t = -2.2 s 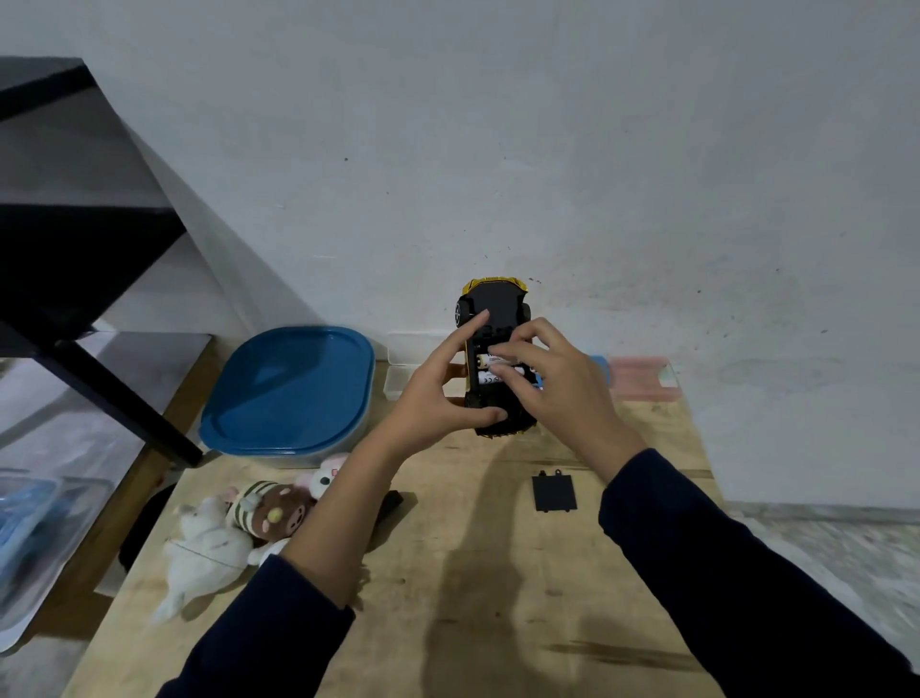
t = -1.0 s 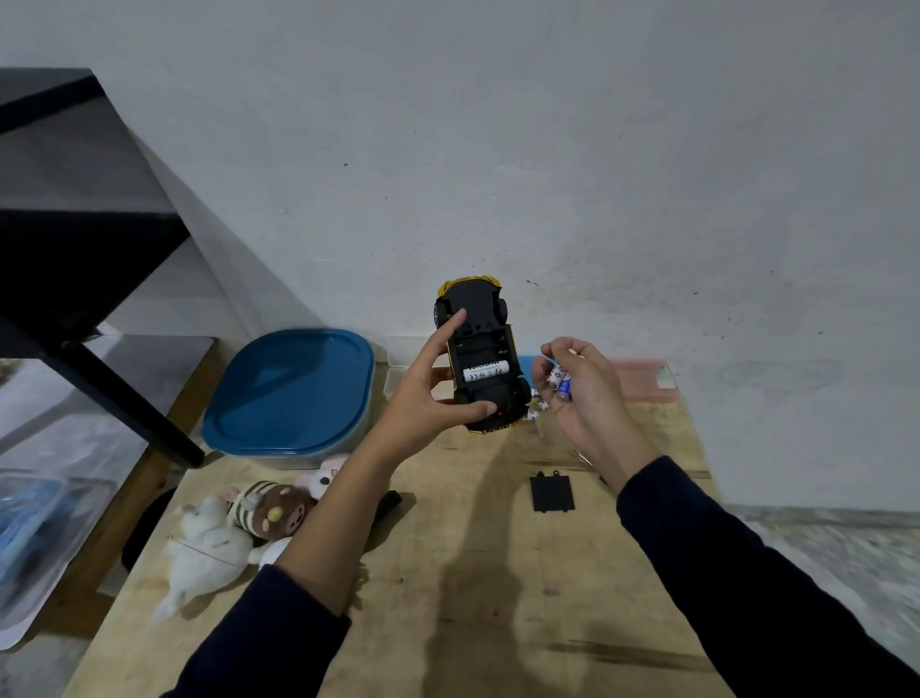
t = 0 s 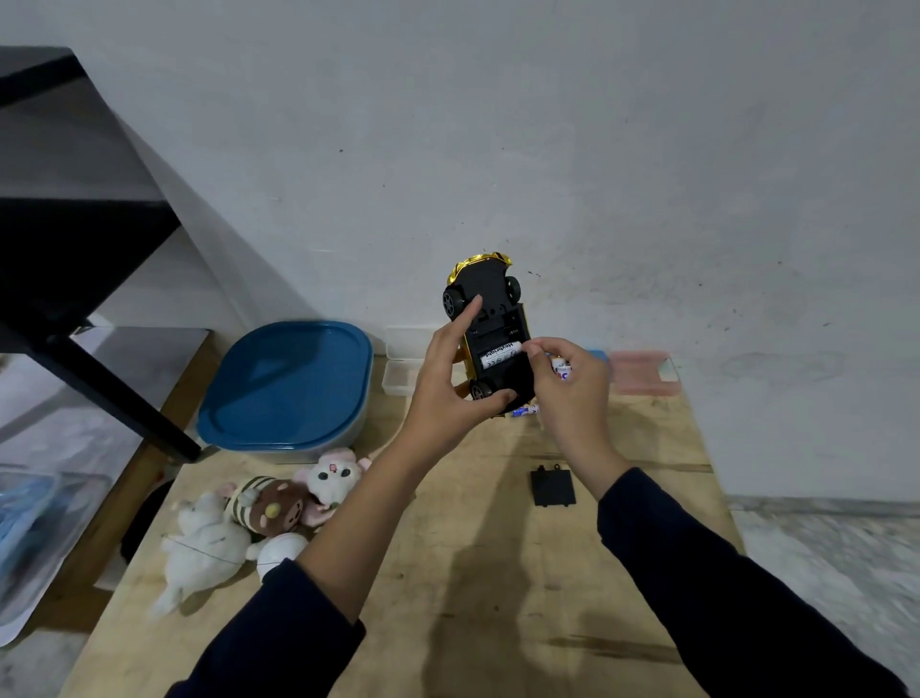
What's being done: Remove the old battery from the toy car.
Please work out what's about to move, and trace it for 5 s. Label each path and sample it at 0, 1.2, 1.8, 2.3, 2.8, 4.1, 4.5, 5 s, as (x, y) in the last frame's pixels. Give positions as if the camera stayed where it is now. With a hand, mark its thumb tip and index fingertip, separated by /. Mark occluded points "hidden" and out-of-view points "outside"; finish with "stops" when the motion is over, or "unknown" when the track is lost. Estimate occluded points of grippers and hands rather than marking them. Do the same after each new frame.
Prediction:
gold toy car: (492, 332) (485, 316) (483, 319) (494, 312) (506, 314) (520, 320) (523, 321) (512, 330)
bunch of old batteries: (561, 368) (551, 354) (539, 354) (564, 345) (569, 347) (576, 297) (578, 305) (565, 315)
white old battery: (500, 354) (495, 340) (492, 344) (508, 336) (515, 339) (514, 344) (522, 352) (513, 365)
left hand: (511, 392)/(480, 298) (510, 379)/(474, 285) (512, 383)/(475, 289) (526, 373)/(484, 284) (528, 378)/(500, 284) (536, 352)/(504, 277) (546, 359)/(510, 310) (526, 364)/(489, 320)
right hand: (532, 342)/(520, 341) (527, 328)/(515, 330) (514, 331)/(499, 331) (529, 320)/(525, 321) (540, 323)/(532, 326) (529, 280)/(544, 242) (532, 292)/(545, 256) (520, 299)/(536, 267)

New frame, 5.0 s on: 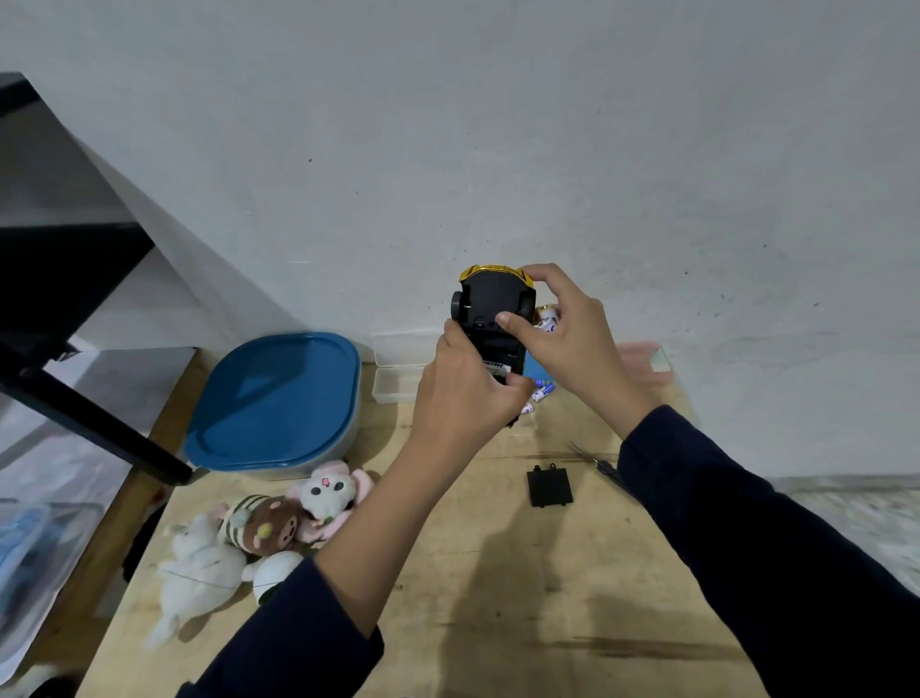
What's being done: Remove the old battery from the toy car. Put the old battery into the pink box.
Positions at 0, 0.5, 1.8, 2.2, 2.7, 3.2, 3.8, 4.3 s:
gold toy car: (494, 335) (497, 349) (456, 389) (452, 398) (435, 448) (441, 460) (472, 450) (480, 438)
bunch of old batteries: (546, 317) (547, 327) (530, 402) (517, 414) (531, 427) (532, 458) (562, 460) (605, 450)
white old battery: (497, 370) (499, 382) (464, 400) (465, 404) (514, 421) (517, 458) (546, 450) (592, 449)
left hand: (511, 369)/(471, 326) (516, 379)/(483, 342) (484, 447)/(417, 326) (486, 450)/(415, 339) (474, 484)/(415, 390) (464, 494)/(434, 427) (507, 477)/(482, 424) (508, 468)/(478, 419)
right hand: (499, 304)/(514, 270) (502, 315)/(514, 282) (480, 399)/(473, 382) (480, 400)/(470, 387) (502, 412)/(499, 409) (500, 448)/(507, 445) (532, 448)/(533, 443) (587, 440)/(585, 440)

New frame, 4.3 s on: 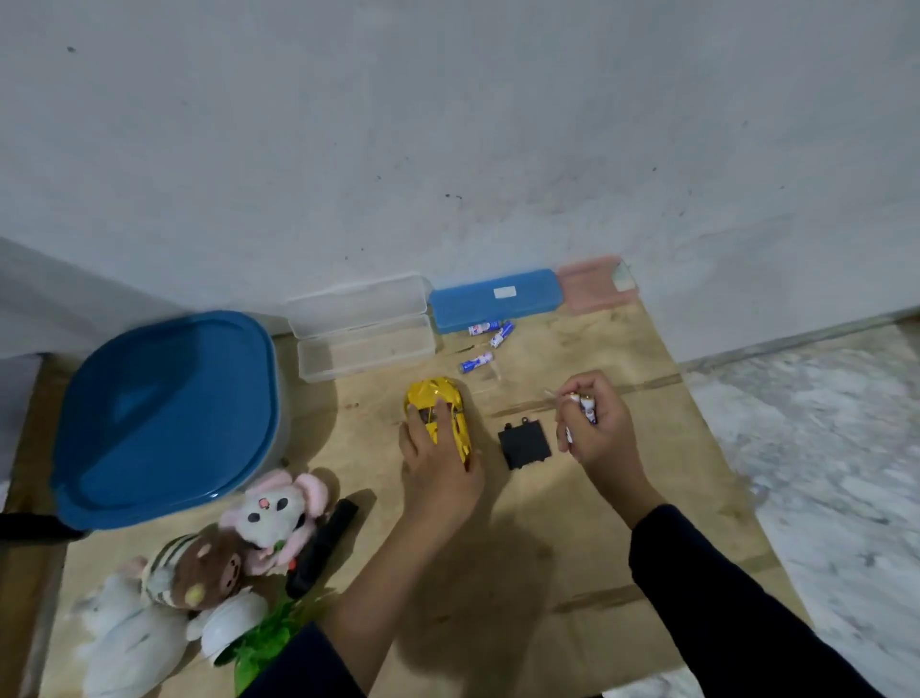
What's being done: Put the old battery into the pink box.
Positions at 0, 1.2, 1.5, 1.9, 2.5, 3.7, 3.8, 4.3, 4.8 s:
gold toy car: (440, 420) (473, 353) stops
bunch of old batteries: (586, 409) (631, 317) (629, 316) (625, 313) (640, 310) (638, 268) (636, 267) (629, 272) (597, 284)
left hand: (476, 438)/(433, 388) (599, 295)/(590, 258) (600, 293)/(589, 257) (599, 294)/(591, 255) (599, 287)/(598, 263) (593, 244)/(598, 243) stops
right hand: (564, 400)/(562, 401) (614, 289)/(607, 282) (623, 281)/(608, 277) (620, 278)/(608, 273) (614, 293)/(626, 269) (630, 243)/(641, 246) (628, 243)/(641, 245) (621, 260)/(634, 246) (620, 281)/(621, 263)

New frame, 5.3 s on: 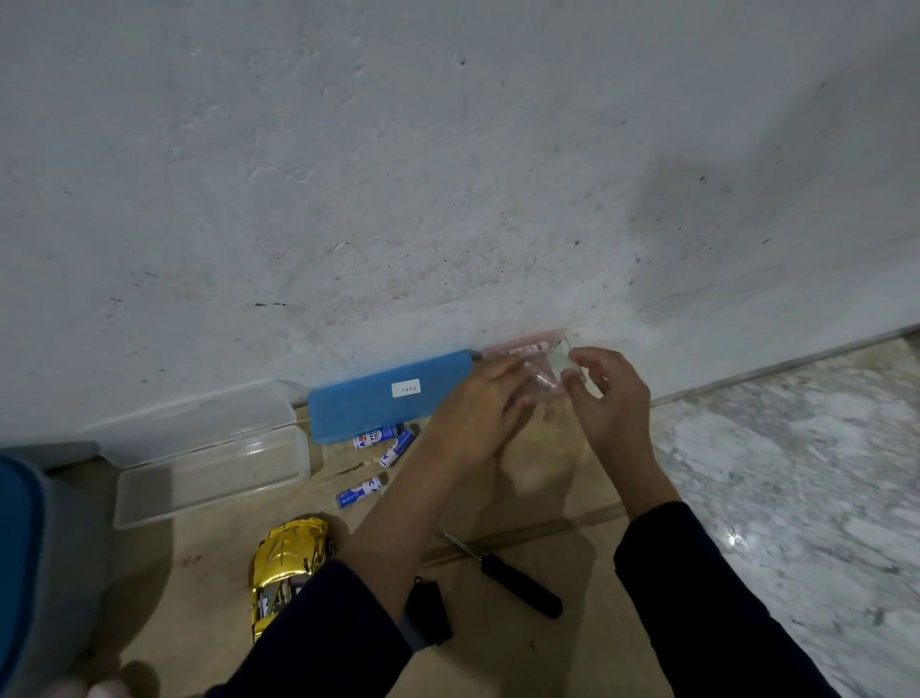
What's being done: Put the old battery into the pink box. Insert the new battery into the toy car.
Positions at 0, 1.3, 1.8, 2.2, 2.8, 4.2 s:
gold toy car: (286, 579) (252, 632) outside outside hidden outside
blue new battery: (361, 491) (343, 507) (208, 645) outside hidden outside
left hand: (527, 389)/(532, 357) (343, 630)/(271, 548) outside/(107, 588) outside outside outside
right hand: (572, 364)/(572, 353) (363, 494)/(340, 474) (242, 609)/(234, 583) outside outside outside

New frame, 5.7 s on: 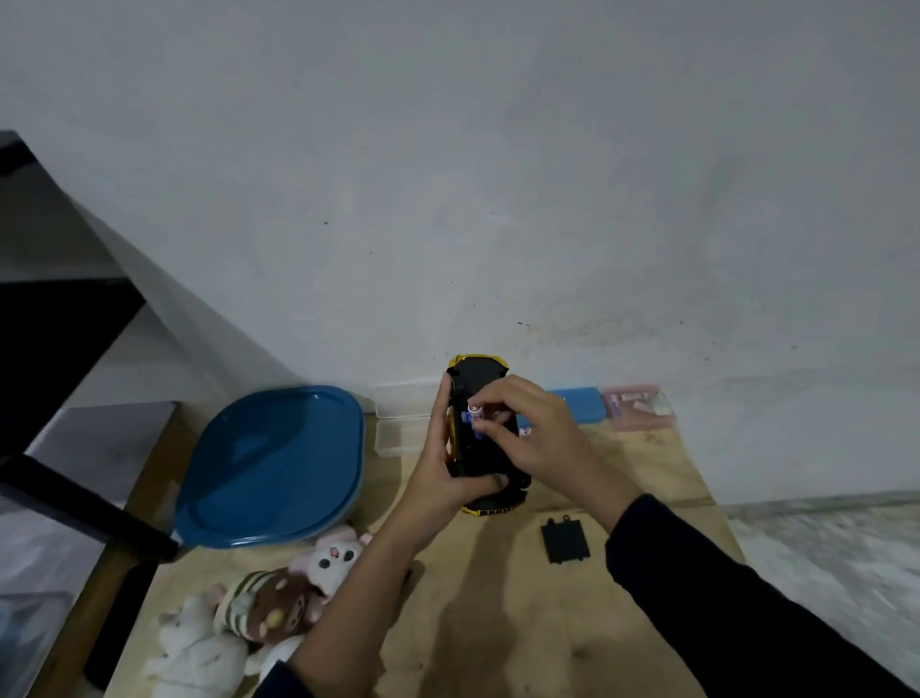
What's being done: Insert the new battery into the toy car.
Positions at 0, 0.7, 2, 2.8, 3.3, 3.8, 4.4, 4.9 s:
gold toy car: (484, 435) (462, 449) (443, 459) (440, 450) (420, 452) (406, 455) (423, 459) (421, 495)
blue new battery: hidden (454, 427) (440, 446) (435, 433) (421, 433) (406, 437) (413, 439) (422, 479)
blue new battery: (476, 416) (455, 440) (441, 461) (434, 448) (423, 448) (409, 450) (415, 454) (422, 492)
blue new battery: hidden hidden hidden (469, 432) (425, 467) (405, 472) (415, 473) (420, 509)
left hand: (499, 481)/(458, 376) (473, 494)/(440, 384) (457, 499)/(416, 414) (462, 497)/(406, 392) (437, 511)/(387, 384) (420, 514)/(374, 384) (432, 517)/(402, 390) (432, 551)/(400, 436)
right hand: (476, 420)/(467, 403) (452, 443)/(446, 448) (539, 440)/(526, 426) (476, 422)/(481, 418) (447, 473)/(444, 457) (424, 478)/(421, 466) (434, 470)/(413, 452) (563, 533)/(582, 517)

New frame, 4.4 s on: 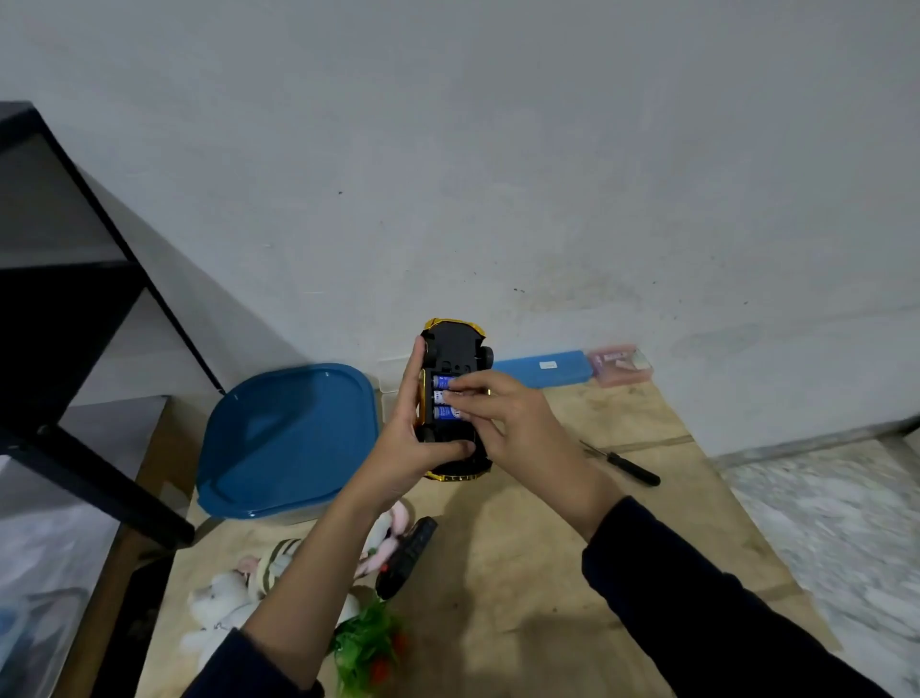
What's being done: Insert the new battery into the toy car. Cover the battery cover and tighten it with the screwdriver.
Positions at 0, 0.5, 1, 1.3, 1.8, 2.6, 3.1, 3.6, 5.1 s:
gold toy car: (454, 399) (447, 441) (451, 448) (449, 440) (467, 400) (456, 383) (455, 372) (461, 371) (491, 392)
blue new battery: (444, 381) (446, 427) (450, 434) (449, 424) (457, 383) hidden hidden hidden hidden
blue new battery: (444, 397) (447, 440) (451, 447) (451, 438) (466, 398) hidden hidden hidden hidden
blue new battery: (447, 413) (448, 453) (452, 460) (451, 453) (467, 413) hidden hidden hidden hidden
black battery cover: (565, 488) (567, 484) (571, 482) (570, 461) (499, 363) (459, 373) (457, 365) (463, 365) (486, 394)
left hand: (468, 449)/(429, 338) (464, 489)/(421, 390) (467, 493)/(423, 395) (466, 485)/(422, 390) (495, 449)/(434, 342) (487, 431)/(422, 320) (478, 421)/(420, 310) (487, 421)/(425, 309) (481, 387)/(463, 333)
right hand: (466, 408)/(444, 394) (569, 474)/(583, 460) (568, 479)/(587, 475) (581, 461)/(585, 448) (512, 369)/(515, 341) (472, 364)/(481, 352) (471, 357)/(472, 337) (488, 342)/(484, 338) (561, 395)/(553, 369)

